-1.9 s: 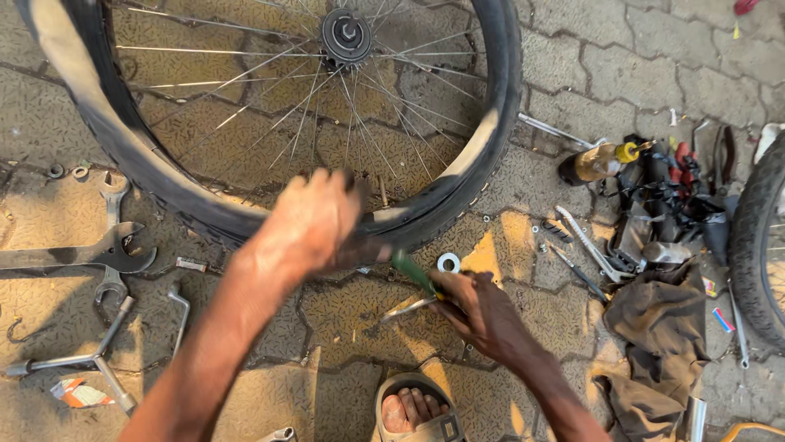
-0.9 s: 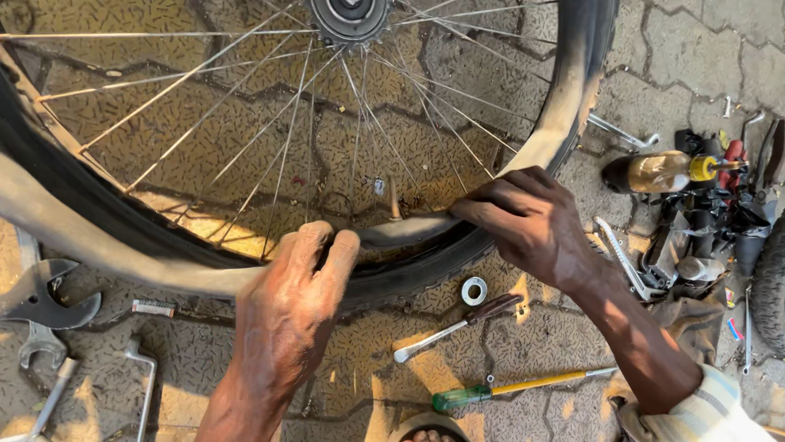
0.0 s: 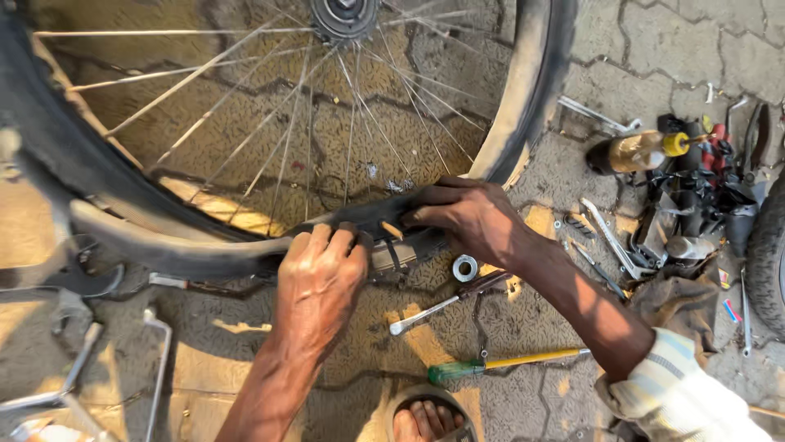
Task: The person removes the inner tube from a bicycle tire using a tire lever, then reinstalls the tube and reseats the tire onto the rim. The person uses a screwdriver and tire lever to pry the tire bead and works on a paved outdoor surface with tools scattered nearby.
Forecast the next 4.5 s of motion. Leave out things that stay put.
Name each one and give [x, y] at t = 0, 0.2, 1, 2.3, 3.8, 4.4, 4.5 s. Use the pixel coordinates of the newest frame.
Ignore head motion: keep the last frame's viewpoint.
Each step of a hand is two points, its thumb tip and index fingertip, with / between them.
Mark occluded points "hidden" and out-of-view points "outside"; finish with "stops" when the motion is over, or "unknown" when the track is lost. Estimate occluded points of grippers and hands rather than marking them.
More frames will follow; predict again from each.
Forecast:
spoked bicycle wheel with black tire: [343, 18] [354, 22] [358, 23] [359, 53] [363, 39] [347, 42] [349, 47]
black rubber inner tube: [380, 214] [383, 219] [398, 262] [276, 262] [201, 243] [208, 240] [210, 243]
left hand: [352, 262]/[358, 245] [353, 276]/[358, 248] [368, 298]/[374, 256] [368, 291]/[379, 264] [376, 221]/[394, 209] [375, 256]/[368, 244] [376, 261]/[373, 243]
right hand: [444, 235]/[413, 221] [441, 248]/[414, 222] [428, 281]/[426, 256] [408, 300]/[406, 263] [413, 296]/[399, 263] [397, 295]/[403, 275] [396, 296]/[401, 278]

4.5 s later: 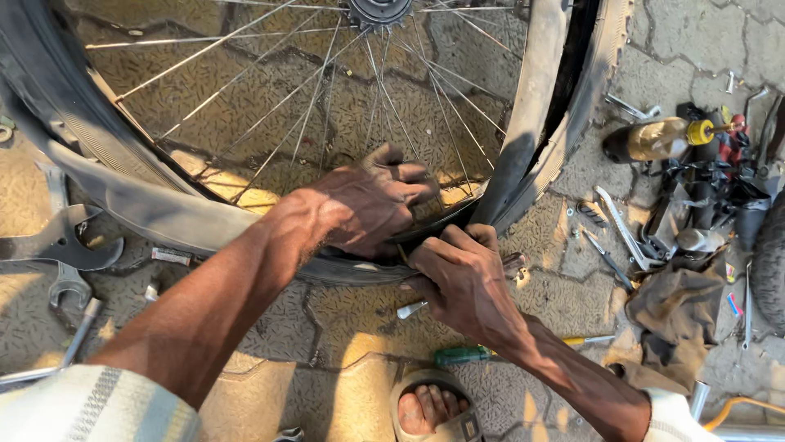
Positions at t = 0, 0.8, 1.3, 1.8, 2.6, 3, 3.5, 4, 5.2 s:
spoked bicycle wheel with black tire: [379, 12] [389, 11] [386, 10] [389, 10] [387, 4] outside outside outside outside
black rubber inner tube: [208, 223] [216, 228] [248, 247] [241, 251] [243, 243] [205, 141] [177, 119] [166, 111] hidden
left hand: [386, 248]/[383, 229] [387, 237]/[419, 212] [396, 307]/[396, 224] [381, 306]/[379, 235] [358, 298]/[373, 245] [337, 236]/[338, 209] [352, 216]/[323, 178] [344, 206]/[306, 172] outside
right hand: [407, 289]/[415, 271] [414, 286]/[415, 259] [419, 297]/[418, 234] [405, 297]/[402, 231] [403, 292]/[397, 240] [379, 238]/[380, 182] [547, 257]/[542, 244] [529, 255]/[527, 233] [555, 275]/[559, 254]

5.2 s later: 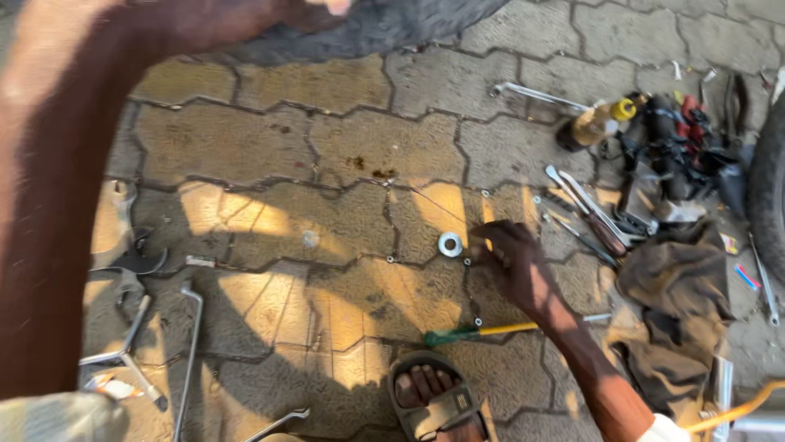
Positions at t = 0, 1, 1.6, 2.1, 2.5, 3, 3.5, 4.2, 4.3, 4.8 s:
spoked bicycle wheel with black tire: [356, 25] [305, 91] [254, 20] [242, 11] [224, 8] [241, 19] [249, 19] [253, 22] [254, 23] [240, 25]
black rubber inner tube: hidden [352, 114] [136, 211] [331, 44] [79, 248] outside [4, 170] [6, 168] [8, 165] [385, 178]
left hand: [332, 13]/[301, 6] [279, 178]/[249, 124] [251, 266]/[266, 222] [337, 240]/[339, 201] [317, 232]/[317, 219] [293, 247]/[265, 199] [301, 249]/[275, 226] [278, 253]/[283, 238] [281, 246]/[283, 239] [295, 273]/[260, 209]
right hand: [478, 252]/[476, 235] [425, 180]/[416, 172] outside outside outside [394, 184]/[369, 149] [383, 197]/[346, 190] [372, 226]/[354, 213] [363, 228]/[347, 218] [447, 53]/[441, 25]

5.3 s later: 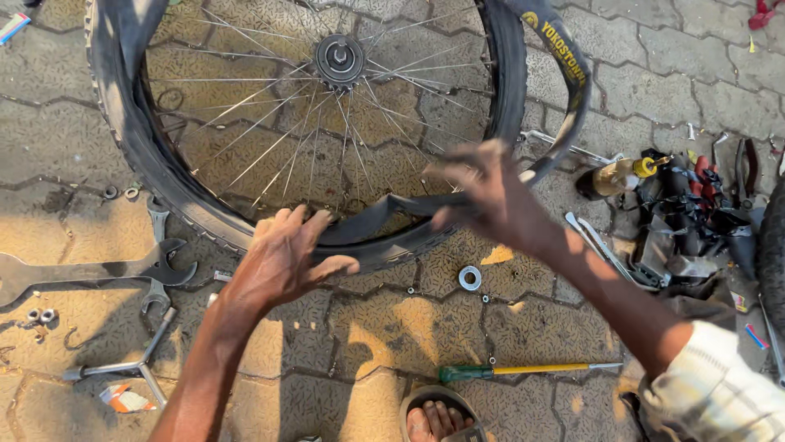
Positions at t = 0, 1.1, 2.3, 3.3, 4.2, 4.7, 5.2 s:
black rubber inner tube: [386, 209] [510, 164] [431, 185] [482, 151] [452, 1] [404, 210] [498, 147]
left hand: [349, 268]/[326, 218] [326, 260]/[337, 219] [329, 250]/[316, 220] [325, 279]/[323, 244] [330, 277]/[301, 238] [361, 250]/[342, 223] [357, 266]/[347, 251]
right hand: [451, 201]/[447, 166] [412, 257]/[389, 234] [556, 46]/[558, 13] [418, 261]/[399, 234] [492, 96]/[489, 76] [454, 164]/[440, 141] [444, 232]/[417, 211]

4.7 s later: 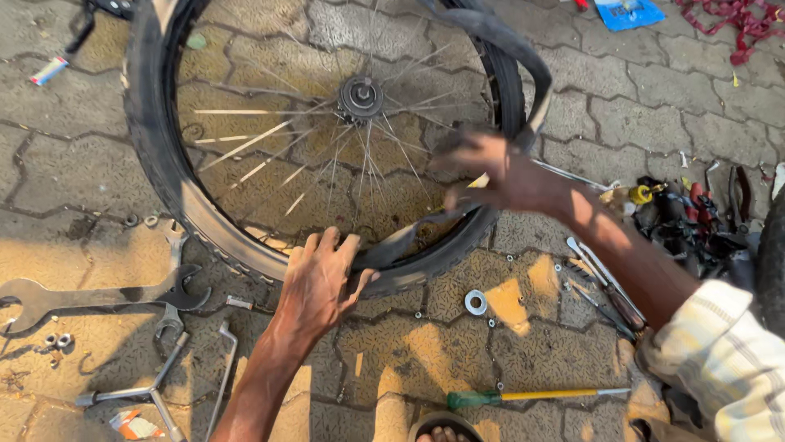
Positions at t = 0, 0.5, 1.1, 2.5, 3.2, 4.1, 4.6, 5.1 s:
spoked bicycle wheel with black tire: [361, 98] [351, 99] [340, 100] [345, 104] [342, 110] [352, 104] [369, 98] [351, 98]
black rubber inner tube: [411, 233] [499, 173] [494, 166] [494, 183] [479, 202] [488, 186] [415, 243] [489, 172]
left hand: [370, 272]/[352, 246] [365, 288]/[355, 273] [347, 291]/[356, 284] [345, 281]/[332, 284] [329, 296]/[331, 268] [313, 280]/[329, 271] [370, 280]/[356, 252] [354, 291]/[355, 280]
right hand: [458, 189]/[445, 167] [449, 253]/[422, 234] [438, 273]/[417, 258] [434, 241]/[410, 235] [432, 292]/[411, 261] [427, 269]/[414, 241] [453, 214]/[442, 208] [465, 259]/[437, 235]

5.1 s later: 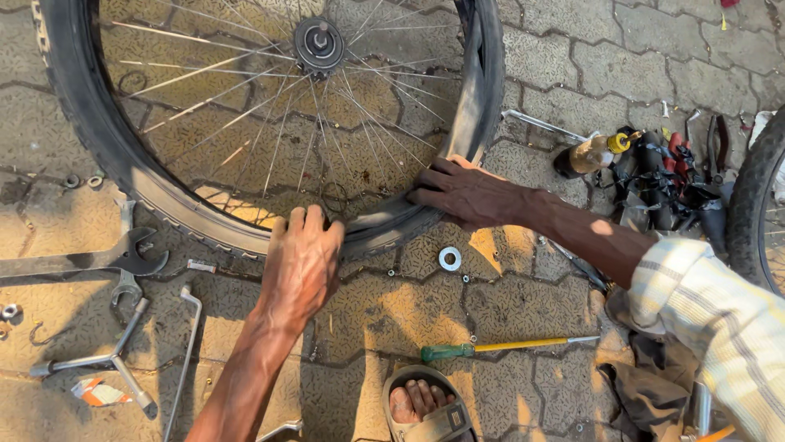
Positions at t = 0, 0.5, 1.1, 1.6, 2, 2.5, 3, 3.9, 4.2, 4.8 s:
spoked bicycle wheel with black tire: [318, 45] [316, 53] [311, 58] [301, 59] [308, 61] [304, 42] [314, 44] [306, 45] [315, 44] [322, 45]
black rubber inner tube: [466, 129] [461, 132] [369, 222] [367, 229] [458, 162] hidden hidden hidden hidden hidden
left hand: [326, 254]/[327, 243] [330, 251]/[336, 252] [299, 271]/[288, 221] [314, 262]/[316, 248] [344, 269]/[327, 254] [243, 215]/[205, 225] [230, 209]/[235, 216] [158, 182]/[183, 197] [139, 154]/[152, 185] [136, 150]/[157, 194]
right hand: [442, 222]/[413, 197] [439, 216]/[421, 208] [399, 246]/[374, 191] [420, 245]/[393, 216] [425, 237]/[406, 224] [350, 280]/[346, 237] [325, 258]/[333, 230] [282, 270]/[292, 232] [331, 262]/[331, 223] [319, 259]/[322, 248]

